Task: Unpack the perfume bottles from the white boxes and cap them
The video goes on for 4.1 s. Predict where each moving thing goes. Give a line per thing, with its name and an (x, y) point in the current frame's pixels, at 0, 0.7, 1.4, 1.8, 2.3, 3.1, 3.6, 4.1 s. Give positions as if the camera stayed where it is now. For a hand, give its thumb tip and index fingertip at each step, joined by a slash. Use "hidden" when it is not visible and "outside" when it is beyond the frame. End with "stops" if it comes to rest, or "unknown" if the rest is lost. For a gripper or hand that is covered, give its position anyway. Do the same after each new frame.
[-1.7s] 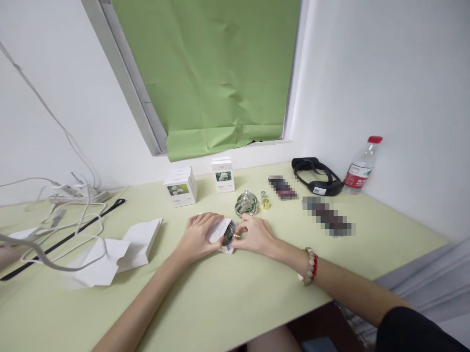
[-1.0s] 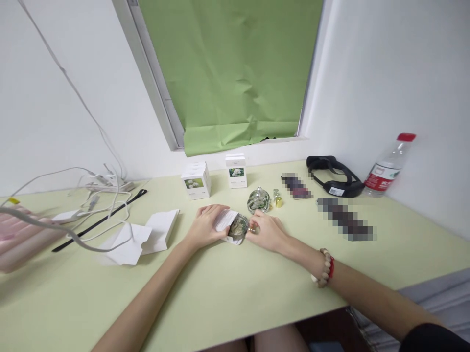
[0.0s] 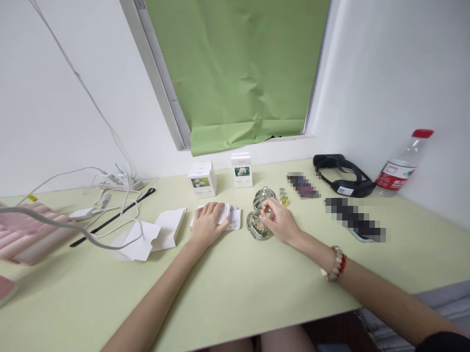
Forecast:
round glass perfume bottle: (258, 225) (257, 224) (259, 217) (261, 209) (262, 207) (265, 206) (267, 206) (268, 204)
right hand: (262, 213)/(263, 212) (260, 213)/(259, 211) (260, 221)/(255, 210) (255, 218)/(265, 187) (255, 215)/(266, 190) (258, 214)/(265, 190) (261, 214)/(271, 183) (264, 217)/(266, 188)

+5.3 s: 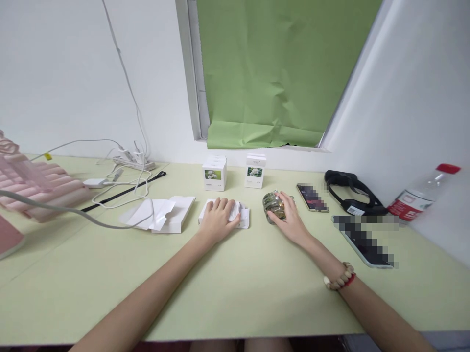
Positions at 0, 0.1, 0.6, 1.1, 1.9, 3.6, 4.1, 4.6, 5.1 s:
white box with yellow flower picture: (222, 210) (222, 211) (222, 210) (222, 209) (222, 208) (219, 207) (225, 201) (232, 196) (238, 190)
white cardboard insert: (243, 216) (243, 216) (243, 217) (243, 215) (246, 214) (246, 232) (159, 181) (146, 224) (146, 224)
left hand: (238, 214)/(236, 206) (238, 214)/(235, 206) (239, 215)/(236, 206) (243, 223)/(238, 205) (250, 227)/(243, 197) (231, 220)/(237, 207) unknown
right hand: (271, 212)/(275, 193) (271, 212)/(275, 194) (271, 212)/(281, 190) (269, 220)/(273, 194) (262, 223)/(253, 220) (266, 214)/(264, 212) (186, 185)/(176, 174) (186, 199)/(177, 185) (307, 115)/(294, 113)

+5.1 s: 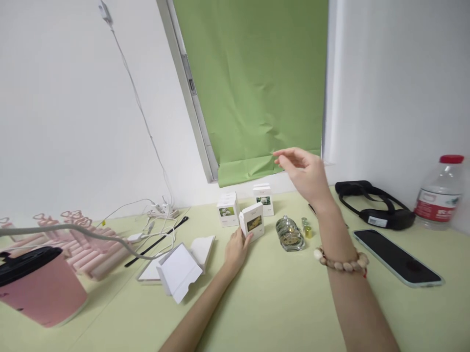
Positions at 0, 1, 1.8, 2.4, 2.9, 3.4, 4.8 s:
white box with yellow flower picture: (253, 221) (265, 209) stops
left hand: (250, 234)/(245, 226) (266, 220)/(254, 214) (263, 219)/(260, 222) stops
right hand: (281, 159)/(273, 158) (291, 153)/(283, 156) (266, 205)/(264, 202) (273, 209)/(266, 210) (275, 213)/(273, 216) (274, 213)/(273, 216) (274, 218)/(273, 219)

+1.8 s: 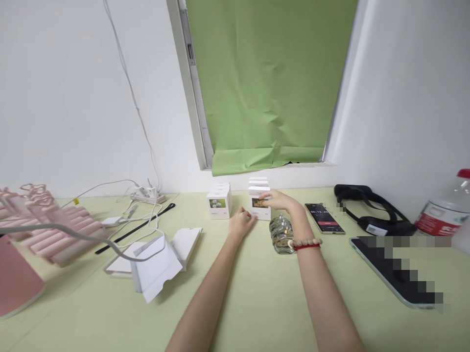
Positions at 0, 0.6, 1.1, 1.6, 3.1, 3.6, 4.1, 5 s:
left hand: (255, 216)/(251, 219) (255, 216)/(249, 215) (254, 216)/(250, 215) (253, 211)/(250, 215) (252, 214)/(249, 216) (254, 216)/(252, 217) (251, 213)/(251, 213) (230, 214)/(209, 209)
right hand: (260, 202)/(259, 198) (267, 207)/(260, 207) (269, 211)/(267, 214) (268, 212)/(266, 214) (267, 216)/(266, 217) (267, 214)/(265, 215) (270, 198)/(266, 197) (261, 177)/(251, 177)

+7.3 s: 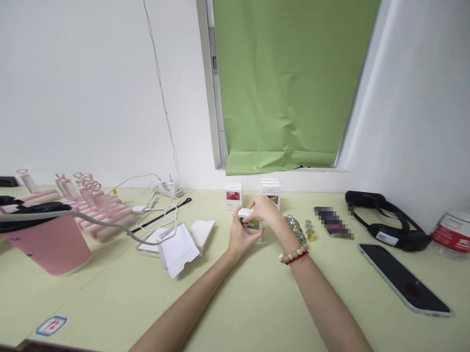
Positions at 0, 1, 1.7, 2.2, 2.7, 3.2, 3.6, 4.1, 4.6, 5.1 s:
left hand: (261, 229)/(241, 206) (262, 230)/(243, 210) (263, 230)/(244, 209) (263, 230)/(245, 209) (259, 226)/(245, 211) (260, 230)/(254, 216) (262, 231)/(257, 227) (262, 232)/(256, 227) (261, 234)/(254, 217) (254, 235)/(259, 211)
right hand: (246, 221)/(249, 214) (246, 222)/(244, 211) (245, 224)/(245, 207) (246, 222)/(244, 211) (240, 207)/(249, 217) (265, 216)/(257, 215) (267, 211)/(262, 210) (265, 212)/(260, 215) (262, 224)/(264, 221) (262, 220)/(262, 221)

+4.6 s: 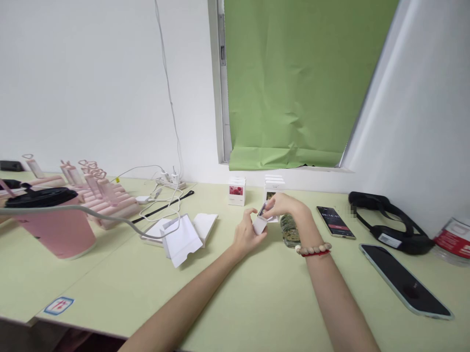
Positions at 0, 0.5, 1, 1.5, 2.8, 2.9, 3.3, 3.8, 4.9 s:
white box with green flower picture: (257, 223) (257, 221) (247, 215) (248, 213) (252, 213) (252, 214) (243, 215) (238, 212) (235, 210)
left hand: (263, 229)/(256, 212) (256, 229)/(262, 207) (243, 225)/(252, 205) (242, 224)/(247, 205) (248, 219)/(254, 203) (249, 219)/(254, 204) (248, 220)/(256, 205) (244, 220)/(251, 205) (235, 217)/(241, 204)
right hand: (265, 219)/(266, 217) (265, 216)/(264, 216) (253, 209)/(251, 210) (257, 206)/(256, 206) (253, 216)/(256, 217) (255, 216)/(257, 217) (266, 213)/(267, 212) (261, 214)/(262, 213) (266, 212)/(268, 211)

